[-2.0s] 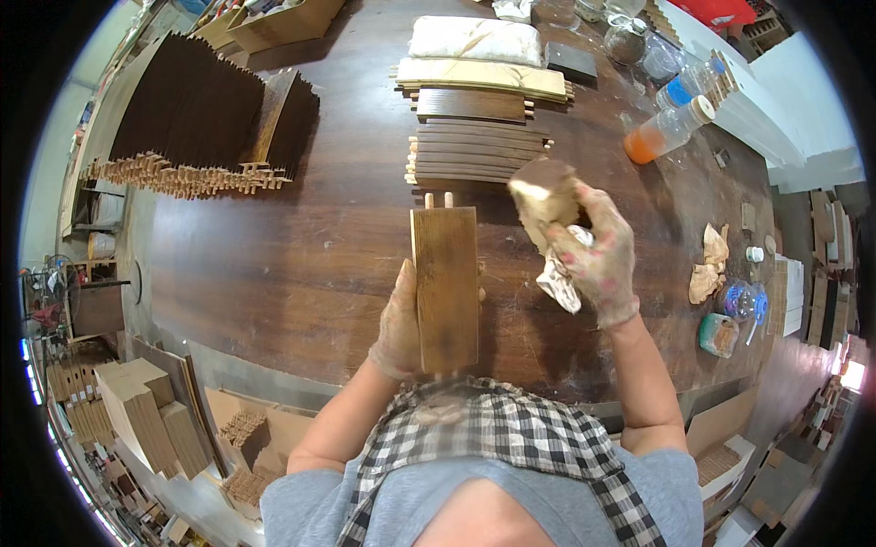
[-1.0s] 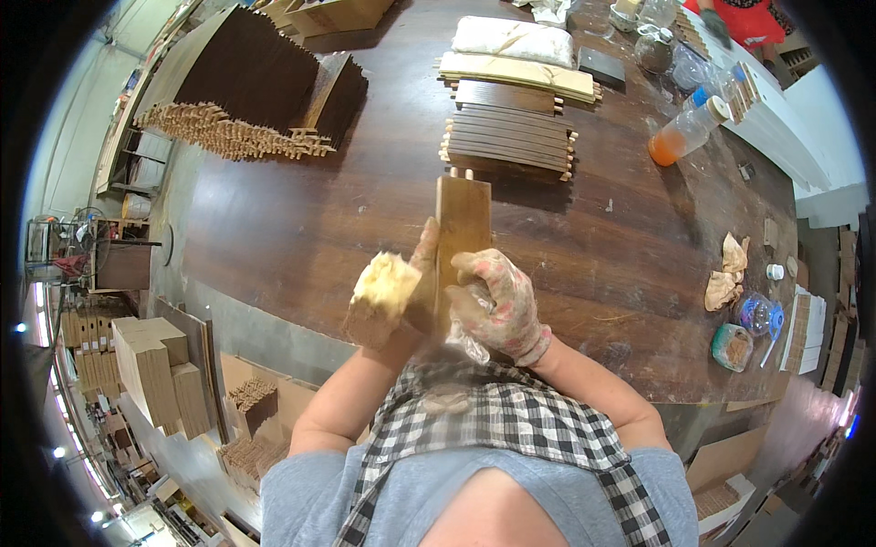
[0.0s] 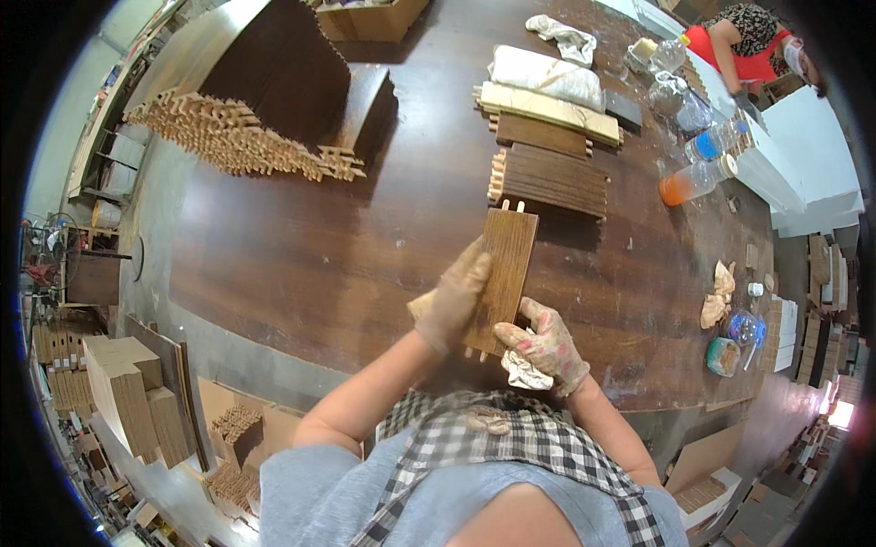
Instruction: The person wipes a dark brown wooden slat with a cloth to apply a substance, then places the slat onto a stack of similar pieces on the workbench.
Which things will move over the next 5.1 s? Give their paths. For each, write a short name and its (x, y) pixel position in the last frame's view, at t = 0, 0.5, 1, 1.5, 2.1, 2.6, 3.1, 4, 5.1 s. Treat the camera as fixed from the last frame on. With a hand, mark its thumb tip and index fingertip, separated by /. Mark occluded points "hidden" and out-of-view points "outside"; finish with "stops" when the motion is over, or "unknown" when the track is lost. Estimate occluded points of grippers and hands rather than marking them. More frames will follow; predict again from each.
dark brown wooden slat with dowels: (501, 280) (402, 107) (363, 97) (364, 105) hidden hidden hidden hidden hidden
dark brown wooden slat with dowels: hidden hidden hidden (546, 206) (546, 206) (535, 240) (577, 304) (571, 319) (559, 344)
yellow sponge with brown sandpaper: (424, 306) (424, 306) (424, 306) (460, 315) (642, 337) (667, 324) (665, 309) (665, 344) (701, 301)
stained white rag: (526, 369) (496, 340) (532, 356) (559, 371) (612, 379) (636, 372) (639, 371) (647, 403) (633, 336)
left hand: (491, 254)/(496, 240) (419, 140)/(383, 94) (382, 124)/(368, 91) (445, 327)/(438, 265) (549, 251)/(568, 208) (524, 262)/(539, 215) (555, 334)/(569, 277) (551, 284)/(589, 289) (539, 311)/(582, 320)
right hand: (498, 329)/(494, 307) (478, 302)/(480, 266) (526, 311)/(531, 288) (540, 335)/(540, 313) (601, 344)/(606, 318) (636, 328)/(632, 312) (623, 326)/(642, 290) (642, 356)/(652, 316) (627, 272)/(644, 233)

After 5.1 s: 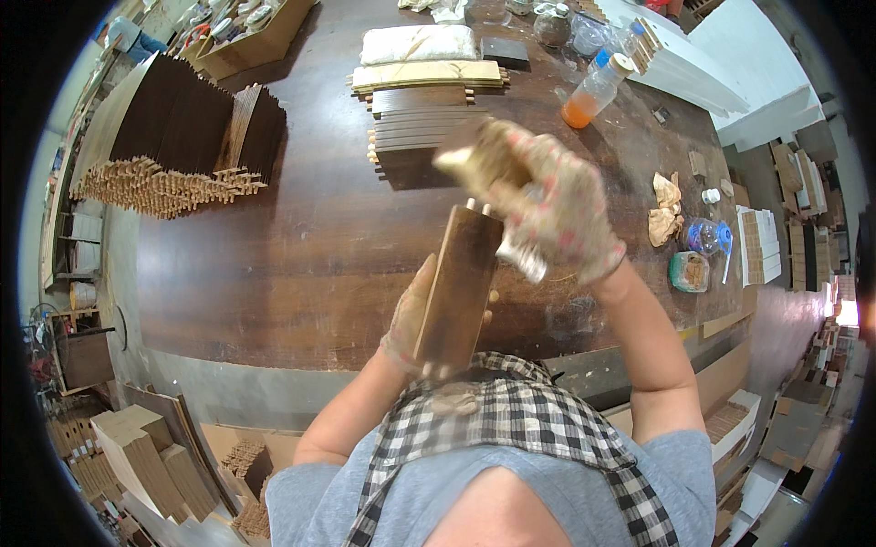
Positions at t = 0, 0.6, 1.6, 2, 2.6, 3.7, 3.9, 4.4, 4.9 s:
dark brown wooden slat with dowels: (458, 289) (456, 280) (431, 254) (407, 248) (393, 249) (433, 274) (427, 270) (457, 274) (249, 111)
yellow sponge with brown sandpaper: (479, 159) (474, 134) (499, 156) (513, 224) (407, 311) (435, 225) (436, 225) (432, 122) (523, 175)
stained white rag: (521, 256) (488, 227) (526, 229) (547, 289) (493, 359) (494, 314) (496, 306) (455, 193) (523, 244)
left hand: (431, 260)/(482, 259) (418, 247)/(468, 241) (388, 227)/(443, 218) (381, 228)/(405, 206) (331, 240)/(427, 195) (392, 239)/(449, 227) (385, 235)/(453, 227) (431, 245)/(475, 248) (270, 124)/(245, 96)
right hand: (487, 189)/(497, 143) (463, 169)/(497, 112) (499, 178)/(516, 129) (519, 248)/(522, 203) (440, 332)/(416, 278) (464, 247)/(462, 189) (454, 262)/(448, 204) (433, 151)/(450, 110) (515, 197)/(537, 162)

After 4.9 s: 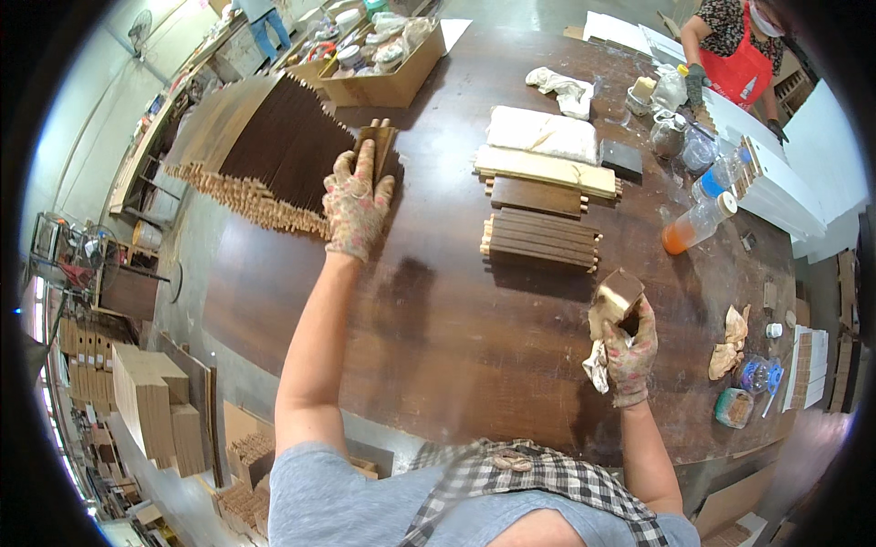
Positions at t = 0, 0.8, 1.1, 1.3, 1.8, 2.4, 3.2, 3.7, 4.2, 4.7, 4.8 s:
dark brown wooden slat with dowels: (539, 260) (539, 260) (540, 258) (535, 282) (533, 310) (522, 377) (523, 370) (528, 386) (509, 345) (505, 351) (505, 351)
yellow sponge with brown sandpaper: (615, 302) (631, 325) (637, 338) (639, 343) (641, 353) (560, 343) (610, 309) (599, 241) (547, 386) (529, 413) (525, 413)
stained white rag: (597, 366) (612, 384) (617, 393) (619, 398) (638, 410) (601, 417) (621, 375) (587, 304) (592, 442) (578, 468) (578, 471)
left hand: (388, 183)/(367, 146) (520, 306)/(536, 272) (526, 300)/(547, 266) (524, 316)/(545, 287) (532, 315)/(539, 295) (495, 356)/(540, 355) (485, 350)/(539, 358) (492, 348)/(549, 368) (468, 317)/(527, 324) stops
right hand: (602, 322)/(630, 292) (622, 343)/(642, 319) (627, 353)/(649, 331) (629, 358)/(649, 334) (633, 367)/(646, 338) (573, 371)/(587, 321) (608, 320)/(621, 291) (581, 257)/(611, 231) (569, 404)/(570, 365) (550, 429)/(547, 400) (551, 426)/(549, 395)

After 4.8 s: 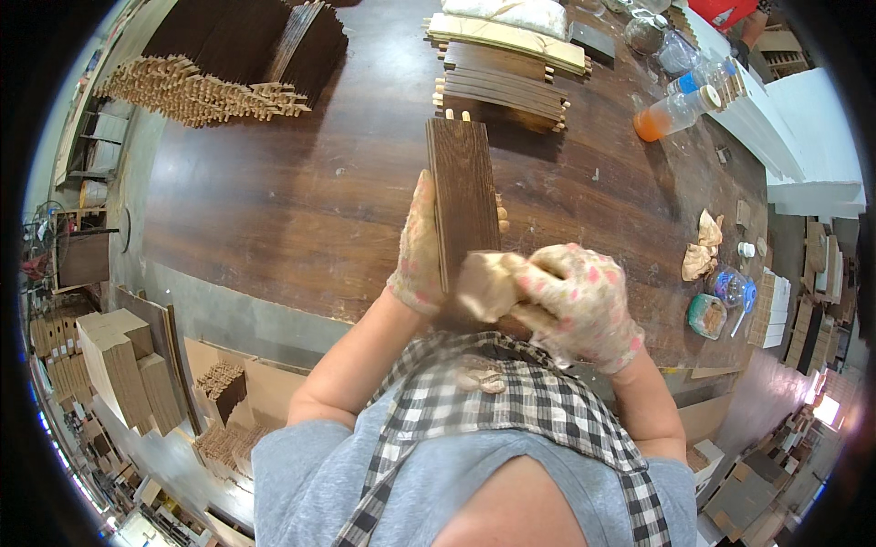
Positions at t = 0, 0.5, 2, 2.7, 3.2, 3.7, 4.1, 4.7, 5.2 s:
dark brown wooden slat with dowels: (463, 212) (496, 225) (455, 187) (456, 201) (452, 193) (469, 209) (495, 237) (476, 218) (496, 240)
yellow sponge with brown sandpaper: (490, 284) (470, 185) (572, 215) (514, 278) (485, 279) (573, 203) (521, 188) (525, 190) (579, 107)
stained white rag: (558, 358) (498, 286) (581, 304) (561, 358) (548, 352) (599, 300) (569, 287) (533, 298) (556, 201)
left hand: (416, 172)/(482, 182) (470, 187)/(522, 180) (423, 165)/(474, 157) (412, 163)/(479, 157) (404, 157)/(466, 151) (426, 185)/(484, 176) (504, 249)/(486, 187) (454, 215)/(497, 201) (463, 203)/(511, 213)
right hand: (522, 301)/(519, 261) (466, 228)/(485, 174) (571, 237)/(583, 187) (530, 305)/(536, 253) (523, 299)/(518, 254) (576, 240)/(591, 187) (539, 217)/(548, 165) (512, 223)/(553, 168) (541, 130)/(591, 99)

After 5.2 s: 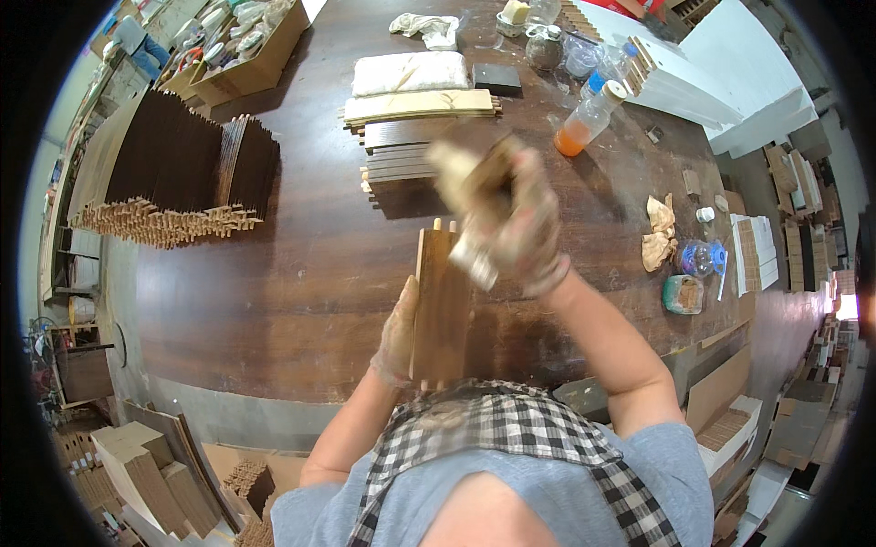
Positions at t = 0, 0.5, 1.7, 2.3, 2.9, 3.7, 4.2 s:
dark brown wooden slat with dowels: (441, 305) (435, 292) (371, 290) (226, 152) (227, 157) hidden hidden
dark brown wooden slat with dowels: hidden hidden (424, 185) (424, 185) (424, 185) (431, 232) (438, 267)
yellow sponge with brown sandpaper: (469, 168) (445, 170) (505, 202) (502, 217) (527, 226) (542, 248) (521, 245)
stained white rag: (474, 261) (459, 252) (504, 264) (505, 281) (524, 290) (553, 309) (544, 308)
left hand: (405, 280)/(453, 273) (392, 263)/(440, 254) (361, 270)/(350, 250) (241, 168)/(217, 140) (324, 182)/(311, 142) (434, 251)/(421, 215) (393, 248)/(429, 224)
right hand: (444, 202)/(478, 158) (439, 202)/(463, 150) (498, 214)/(521, 182) (493, 239)/(514, 205) (517, 245)/(534, 219) (538, 264)/(549, 239) (522, 261)/(525, 229)

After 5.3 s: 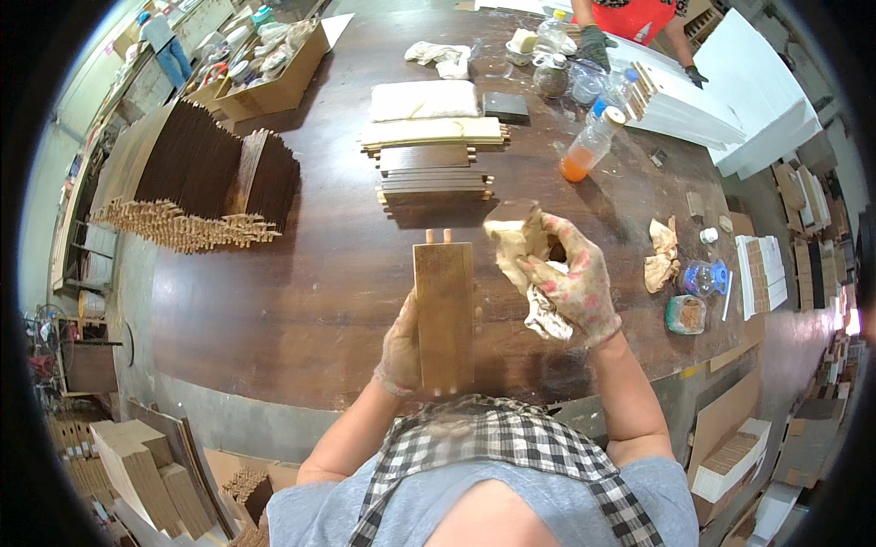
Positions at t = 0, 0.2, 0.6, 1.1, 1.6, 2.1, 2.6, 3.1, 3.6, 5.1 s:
dark brown wooden slat with dowels: (445, 316) (453, 320) (460, 321) (479, 324) (478, 355) (481, 360) (459, 331) (465, 332) (436, 295) (388, 276)
yellow sponge with brown sandpaper: (517, 242) (432, 307) (519, 156) (546, 165) (482, 217) (479, 225) (456, 256) (463, 223) (470, 259) (432, 322)
stained white rag: (547, 315) (474, 370) (506, 245) (550, 230) (521, 276) (519, 280) (475, 337) (463, 295) (477, 336) (495, 375)
left hand: (411, 292)/(452, 275) (422, 301)/(465, 288) (429, 290)/(476, 288) (459, 296)/(485, 276) (483, 319)/(483, 281) (480, 310)/(483, 283) (437, 292)/(467, 281) (438, 292)/(473, 284) (404, 257)/(444, 253) (346, 252)/(382, 237)
right hand: (522, 259)/(534, 219) (442, 323)/(455, 274) (490, 190)/(520, 154) (554, 173)/(547, 150) (489, 217)/(479, 193) (484, 222)/(473, 200) (447, 278)/(461, 243) (447, 240)/(477, 198) (450, 287)/(467, 243) (466, 338)/(446, 291)

